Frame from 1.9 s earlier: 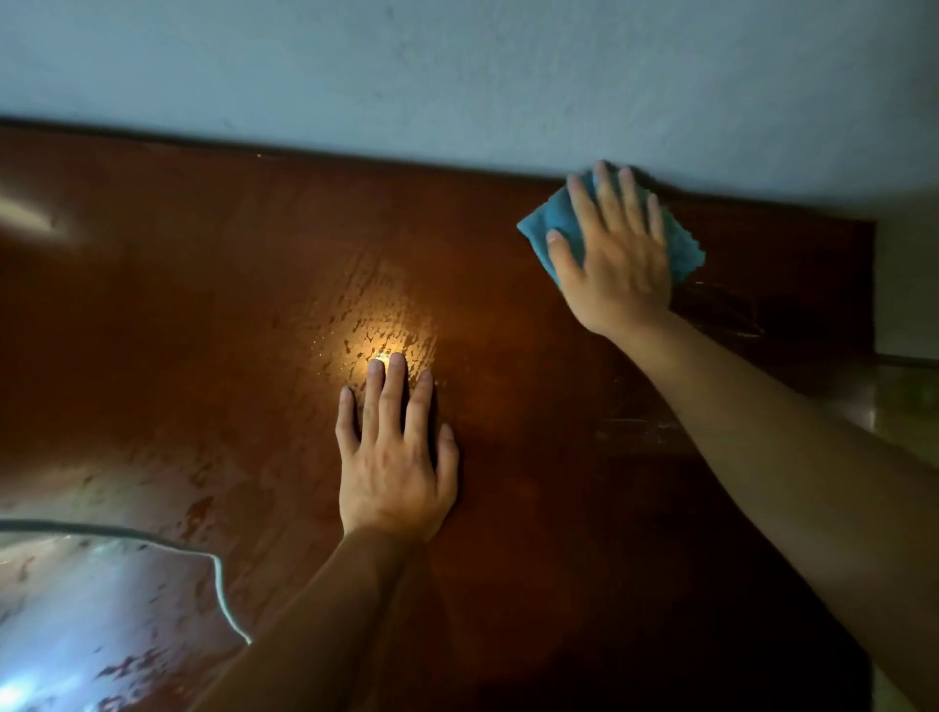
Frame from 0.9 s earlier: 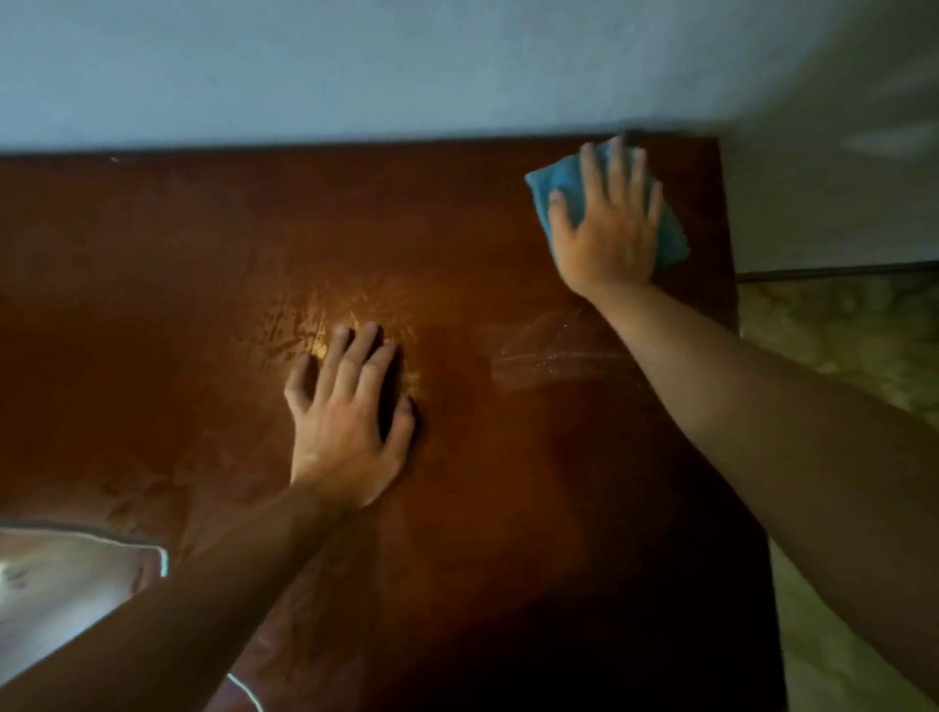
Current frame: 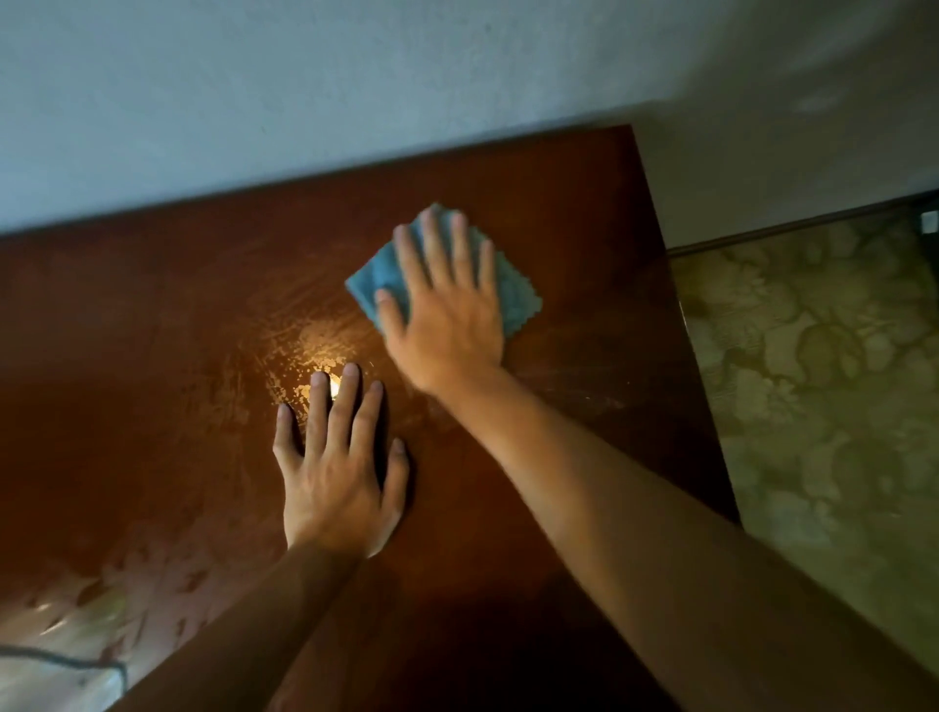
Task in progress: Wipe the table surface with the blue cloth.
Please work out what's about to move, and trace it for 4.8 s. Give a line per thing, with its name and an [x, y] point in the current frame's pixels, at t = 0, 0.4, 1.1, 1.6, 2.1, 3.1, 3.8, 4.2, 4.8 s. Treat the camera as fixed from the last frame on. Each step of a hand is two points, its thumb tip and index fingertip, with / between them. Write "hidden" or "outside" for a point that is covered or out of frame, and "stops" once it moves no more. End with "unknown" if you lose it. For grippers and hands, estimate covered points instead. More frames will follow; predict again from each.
blue cloth: [443, 285] [589, 273] [473, 403] [543, 411] [559, 489] [258, 490] [498, 658] [695, 580] [241, 693]
left hand: [394, 437]/[366, 381] [393, 436]/[363, 381] [392, 435]/[358, 383] [394, 436]/[355, 384] [391, 437]/[357, 382] outside/[81, 664] outside/[327, 645] outside/[351, 647] outside
right hand: [388, 289]/[415, 229] [536, 242]/[579, 196] [417, 431]/[427, 362] [491, 426]/[505, 363] [501, 491]/[529, 431] [162, 563]/[165, 482] [428, 695]/[445, 616] [643, 563]/[684, 504] outside/[149, 687]

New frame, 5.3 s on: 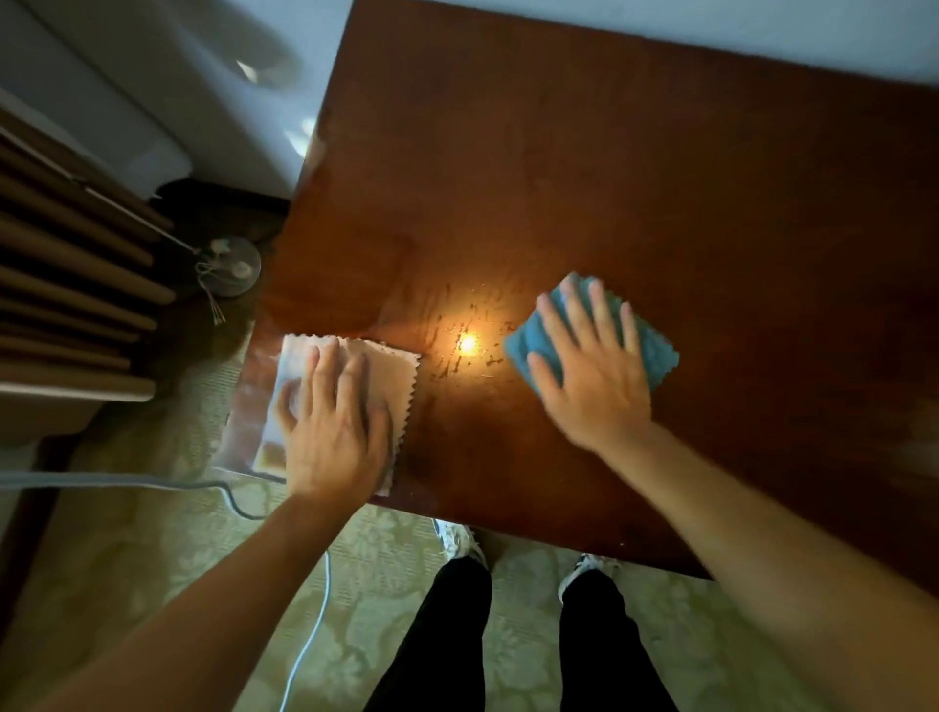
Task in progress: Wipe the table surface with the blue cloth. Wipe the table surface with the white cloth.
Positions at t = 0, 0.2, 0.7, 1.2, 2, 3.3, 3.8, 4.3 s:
blue cloth: [591, 346] [540, 397] [373, 264] [327, 274] [321, 271] [321, 271] [319, 271] [322, 280]
white cloth: [339, 413] [339, 413] [339, 413] [363, 421] [281, 412] [451, 288] [469, 233] [468, 171]
left hand: [374, 396]/[353, 361] [370, 396]/[346, 358] [379, 398]/[348, 353] [410, 410]/[383, 359] [237, 343]/[271, 366] [341, 385]/[332, 336] [336, 355]/[325, 331] [327, 222]/[290, 196]
right hand: [533, 352]/[548, 299] [480, 415]/[477, 359] [307, 284]/[302, 234] [357, 303]/[353, 263] [246, 445]/[241, 374] [417, 311]/[424, 256] [433, 255]/[440, 202] [432, 199]/[438, 150]

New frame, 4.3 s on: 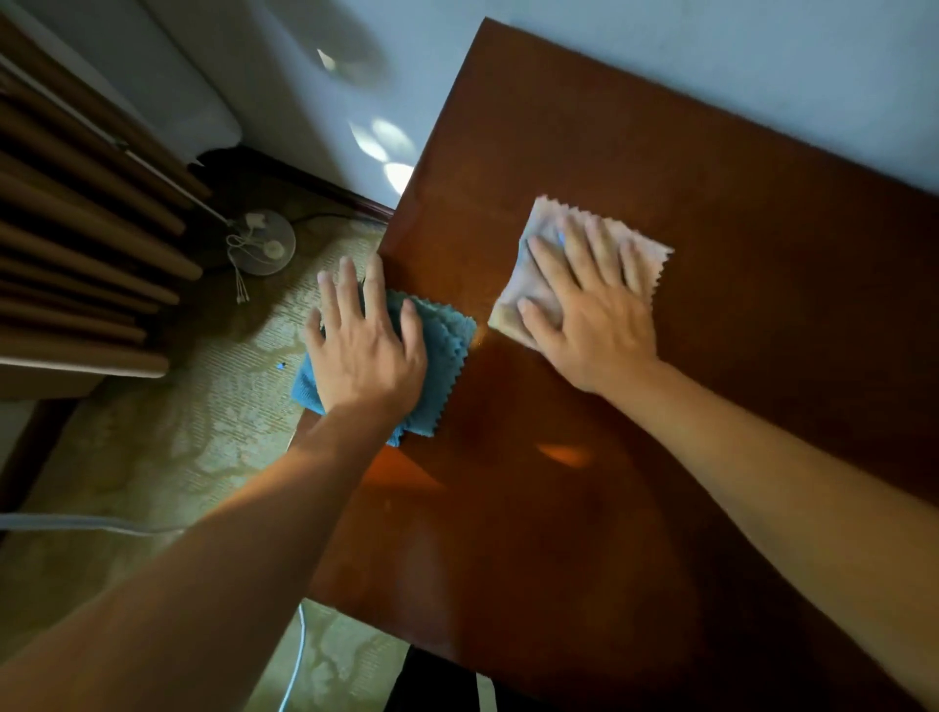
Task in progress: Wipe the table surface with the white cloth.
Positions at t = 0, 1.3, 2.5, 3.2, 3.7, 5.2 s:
white cloth: [580, 282] [490, 133] [507, 186] [570, 107] [595, 127] [639, 188]
left hand: [403, 302]/[366, 258] [409, 324]/[360, 278] [446, 288]/[418, 241] [456, 294]/[428, 248] stops
right hand: [527, 296]/[542, 236] [433, 148]/[449, 95] [457, 213]/[456, 157] [521, 122]/[530, 74] [538, 143]/[551, 91] [584, 196]/[595, 149]

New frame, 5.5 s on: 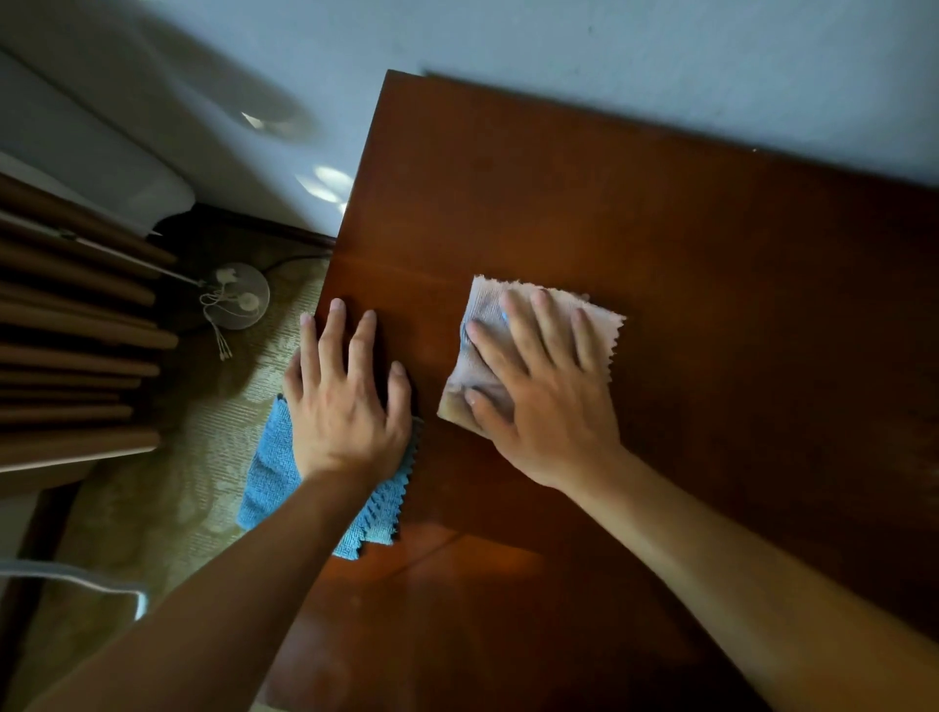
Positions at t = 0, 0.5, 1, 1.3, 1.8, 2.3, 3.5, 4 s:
white cloth: [531, 363] [546, 361] [567, 303] [585, 282] [526, 432] [494, 536] [704, 634] [717, 561]
left hand: [395, 364]/[362, 316] [397, 365]/[381, 312] [402, 366]/[383, 311] [403, 365]/[383, 312] [403, 368]/[380, 314] [404, 379]/[386, 325] [512, 463]/[513, 398] [513, 468]/[513, 397]
right hand: [474, 386]/[478, 321] [488, 375]/[499, 309] [507, 315]/[527, 256] [525, 297]/[536, 240] [469, 459]/[466, 387] [430, 561]/[440, 484] [636, 611]/[680, 552] [658, 536]/[706, 489]

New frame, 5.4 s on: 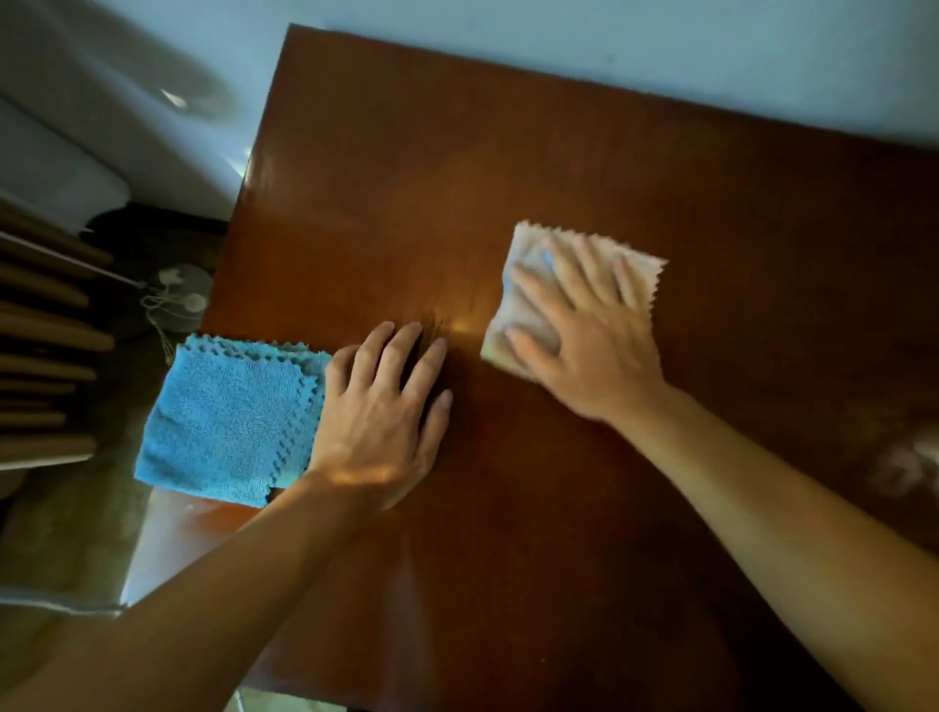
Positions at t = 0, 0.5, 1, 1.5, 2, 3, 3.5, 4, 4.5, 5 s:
white cloth: [572, 305] [603, 221] [639, 170] [683, 163] [666, 234] [643, 408] [604, 512] [679, 619] [772, 655] [803, 593]
left hand: [444, 390]/[430, 341] [522, 348]/[492, 298] [525, 355]/[492, 301] [524, 351]/[492, 296] [523, 349]/[490, 294] [525, 352]/[494, 293] [533, 375]/[525, 312] [607, 444]/[622, 382] [636, 466]/[649, 408] [634, 467]/[647, 410]
right hand: [514, 328]/[518, 266] [547, 244]/[547, 189] [584, 189]/[586, 139] [620, 174]/[632, 121] [604, 253]/[602, 200] [576, 418]/[586, 347] [538, 527]/[545, 455] [614, 593]/[655, 537] [707, 607]/[761, 568] [740, 550]/[796, 514]

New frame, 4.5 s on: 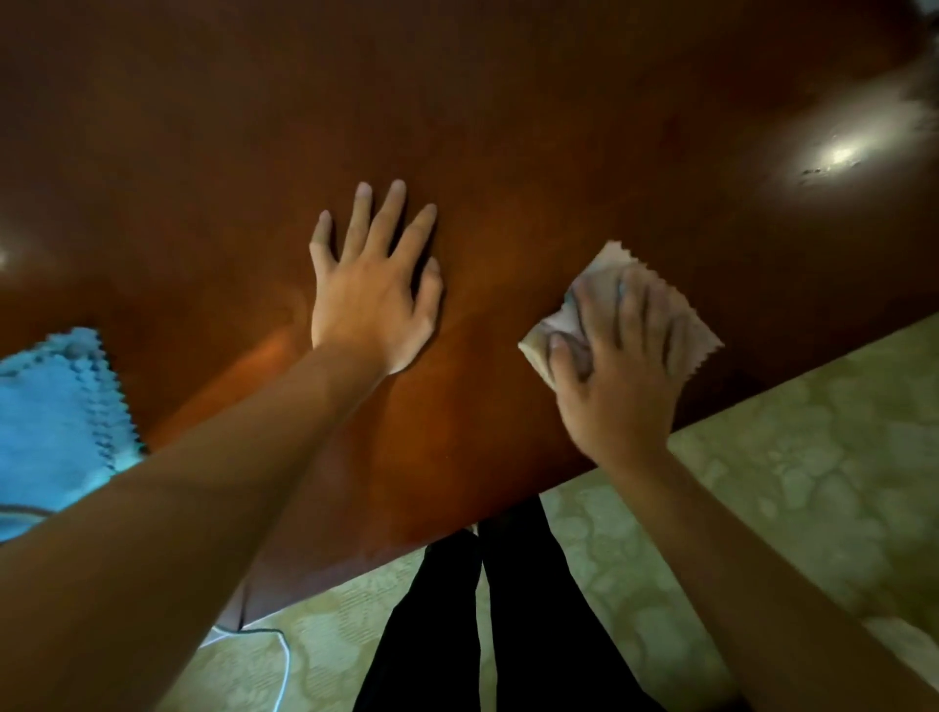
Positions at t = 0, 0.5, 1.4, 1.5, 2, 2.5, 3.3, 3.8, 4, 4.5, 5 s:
white cloth: [621, 336] [619, 275] [563, 197] [540, 211] [521, 192] [515, 176] [490, 93] [464, 77] [449, 42] [405, 21] outside
left hand: [431, 256]/[422, 204] [432, 258]/[422, 207] [429, 252]/[416, 203] [427, 250]/[414, 202] [374, 201]/[361, 153] [370, 166]/[351, 113] [370, 170]/[350, 119] [371, 171]/[351, 121] [372, 170]/[349, 121] [324, 116]/[280, 75] [325, 122]/[279, 84]
right hand: [556, 334]/[587, 280] [555, 272]/[590, 220] [505, 212]/[523, 156] [475, 235]/[491, 176] [449, 214]/[469, 157] [443, 208]/[466, 136] [426, 132]/[430, 66] [405, 120]/[402, 43] [389, 80]/[388, 17] [351, 74]/[337, 15] [288, 22]/outside

